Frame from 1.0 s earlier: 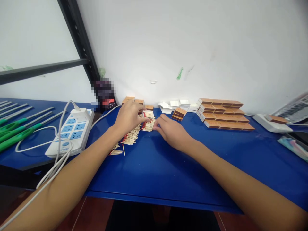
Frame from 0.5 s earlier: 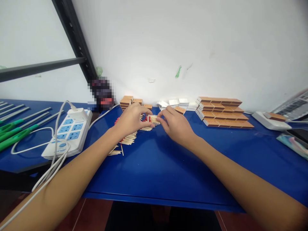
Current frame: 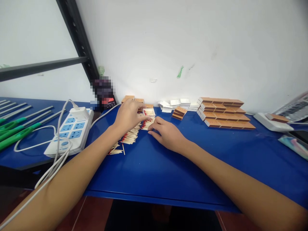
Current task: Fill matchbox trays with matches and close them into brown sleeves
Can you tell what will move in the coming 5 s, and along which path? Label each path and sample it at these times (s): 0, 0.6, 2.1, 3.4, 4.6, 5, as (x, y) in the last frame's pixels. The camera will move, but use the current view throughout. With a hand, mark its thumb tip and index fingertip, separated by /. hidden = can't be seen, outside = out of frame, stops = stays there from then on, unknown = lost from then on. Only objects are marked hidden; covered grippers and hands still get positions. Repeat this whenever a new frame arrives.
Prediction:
red-tipped matchsticks: hidden (145, 132) (150, 126) hidden hidden hidden
right hand: (150, 132)/(149, 132) (150, 131)/(150, 133) (156, 126)/(157, 126) (151, 131)/(151, 132) (156, 131)/(156, 132) (156, 131)/(156, 132)

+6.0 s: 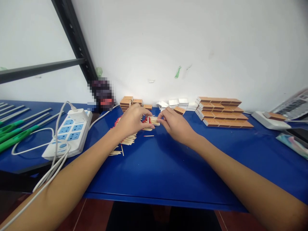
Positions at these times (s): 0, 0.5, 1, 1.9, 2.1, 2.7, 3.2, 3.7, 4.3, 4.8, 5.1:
white matchbox tray with matches: (153, 119) (149, 115) (147, 113) (147, 113) (147, 115) (154, 120) (148, 113) stops
red-tipped matchsticks: hidden hidden (145, 133) (146, 132) (149, 125) (155, 120) hidden hidden hidden hidden hidden
left hand: (154, 127)/(151, 118) (150, 121)/(147, 114) (148, 118)/(144, 112) (149, 119)/(144, 114) (148, 120)/(144, 113) (155, 128)/(152, 119) (148, 118)/(144, 112) stops
right hand: (160, 119)/(159, 121) (156, 123)/(157, 124) (150, 132)/(151, 133) (151, 131)/(151, 132) (155, 124)/(155, 125) (160, 118)/(160, 120) (151, 132)/(150, 132) stops

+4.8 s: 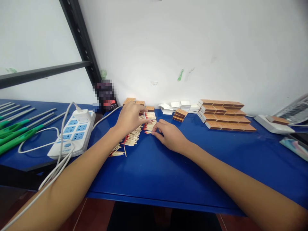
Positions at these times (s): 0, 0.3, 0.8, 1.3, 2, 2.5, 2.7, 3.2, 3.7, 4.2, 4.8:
white matchbox tray with matches: (150, 115) (150, 115) (150, 115) (151, 117) (153, 117) (151, 115) (150, 116) (156, 122) (150, 114) (150, 114) (151, 117)
red-tipped matchsticks: (149, 132) (148, 132) (148, 133) (153, 124) (154, 117) hidden hidden hidden hidden hidden hidden
red-tipped matchsticks: hidden hidden hidden (150, 132) (150, 132) (149, 133) (151, 129) (157, 120) hidden hidden hidden
red-tipped matchsticks: hidden hidden hidden hidden hidden hidden hidden hidden hidden (148, 131) (154, 121)
left hand: (151, 120)/(146, 116) (150, 120)/(146, 115) (151, 121)/(146, 116) (151, 123)/(147, 116) (155, 124)/(151, 116) (152, 120)/(148, 114) (151, 121)/(147, 115) (157, 130)/(154, 121) (151, 119)/(147, 114) (151, 119)/(147, 113) (151, 122)/(148, 116)
right hand: (155, 133)/(154, 133) (154, 133)/(153, 134) (153, 134)/(153, 134) (159, 124)/(159, 126) (161, 119)/(162, 121) (155, 132)/(155, 134) (158, 128)/(157, 129) (162, 120)/(162, 122) (155, 130)/(154, 130) (153, 133)/(154, 133) (160, 120)/(160, 121)

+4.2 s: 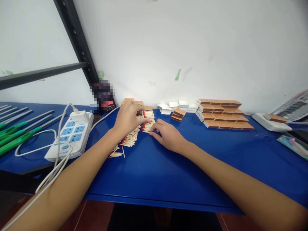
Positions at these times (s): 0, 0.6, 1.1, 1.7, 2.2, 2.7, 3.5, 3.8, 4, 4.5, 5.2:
white matchbox tray with matches: (148, 114) (149, 117) (153, 120) (149, 115) stops
red-tipped matchsticks: (147, 132) (152, 122) (154, 120) hidden hidden hidden hidden hidden hidden hidden hidden
red-tipped matchsticks: hidden hidden hidden hidden hidden (147, 133) (148, 133) (148, 133) (151, 126) (151, 126) (152, 121)
left hand: (149, 120)/(145, 114) (149, 122)/(146, 116) (155, 128)/(152, 120) (151, 120)/(146, 114) (150, 120)/(146, 115) (150, 120)/(145, 115) (150, 120)/(146, 114) (150, 120)/(145, 115) (149, 121)/(145, 115) (149, 121)/(145, 114) (152, 122)/(148, 116)
right hand: (152, 133)/(152, 134) (158, 121)/(158, 122) (159, 120)/(159, 121) (153, 133)/(153, 135) (151, 133)/(151, 133) (153, 133)/(152, 134) (153, 132)/(153, 133) (154, 132)/(154, 134) (156, 126)/(157, 127) (157, 126)/(157, 127) (157, 123)/(160, 126)

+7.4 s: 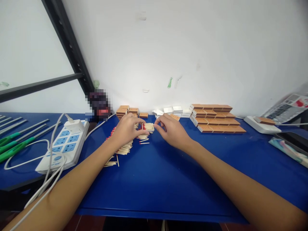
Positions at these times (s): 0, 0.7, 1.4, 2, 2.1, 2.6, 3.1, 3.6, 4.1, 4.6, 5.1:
white matchbox tray with matches: (147, 126) (150, 130) (148, 127) (149, 124) (149, 125) (154, 130) (153, 129) (155, 133) (161, 132) (163, 136) (215, 104)
brown matchbox sleeve: (143, 115) (143, 115) (142, 114) (162, 115) (165, 124) (166, 129) (166, 128) (167, 130) (164, 131) (164, 135) (216, 103)
left hand: (149, 134)/(145, 124) (151, 137)/(149, 127) (149, 134)/(147, 125) (148, 129)/(144, 122) (151, 131)/(146, 122) (155, 137)/(151, 127) (155, 136)/(150, 127) (158, 141)/(153, 129) (160, 140)/(158, 130) (161, 136)/(154, 137) (158, 136)/(153, 134)
right hand: (156, 125)/(156, 127) (153, 129)/(150, 130) (143, 115)/(145, 114) (159, 120)/(161, 114) (164, 129)/(165, 123) (164, 135)/(163, 127) (164, 134)/(164, 125) (163, 138)/(162, 127) (163, 138)/(160, 128) (165, 142)/(158, 132) (209, 106)/(211, 101)

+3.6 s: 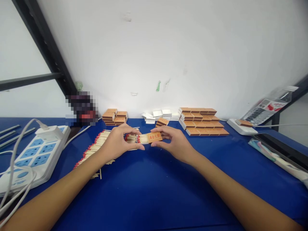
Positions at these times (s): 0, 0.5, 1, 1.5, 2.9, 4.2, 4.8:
white matchbox tray with matches: (143, 139) (149, 138) (150, 143) (201, 108) hidden hidden hidden
brown matchbox sleeve: (154, 137) (151, 137) (150, 143) (201, 108) hidden hidden hidden
empty white matchbox tray: (176, 116) (176, 116) (176, 116) (176, 116) (178, 114) (134, 131) (130, 128)
left hand: (146, 148)/(141, 135) (148, 147)/(146, 136) (148, 143)/(142, 143) (145, 143)/(141, 140) (132, 128)/(131, 129) (137, 135)/(135, 129) (132, 132)/(131, 125)
right hand: (151, 144)/(151, 133) (151, 144)/(148, 134) (152, 150)/(145, 138) (195, 110)/(198, 106) (176, 115)/(175, 114) (141, 134)/(140, 133) (139, 146)/(140, 148)

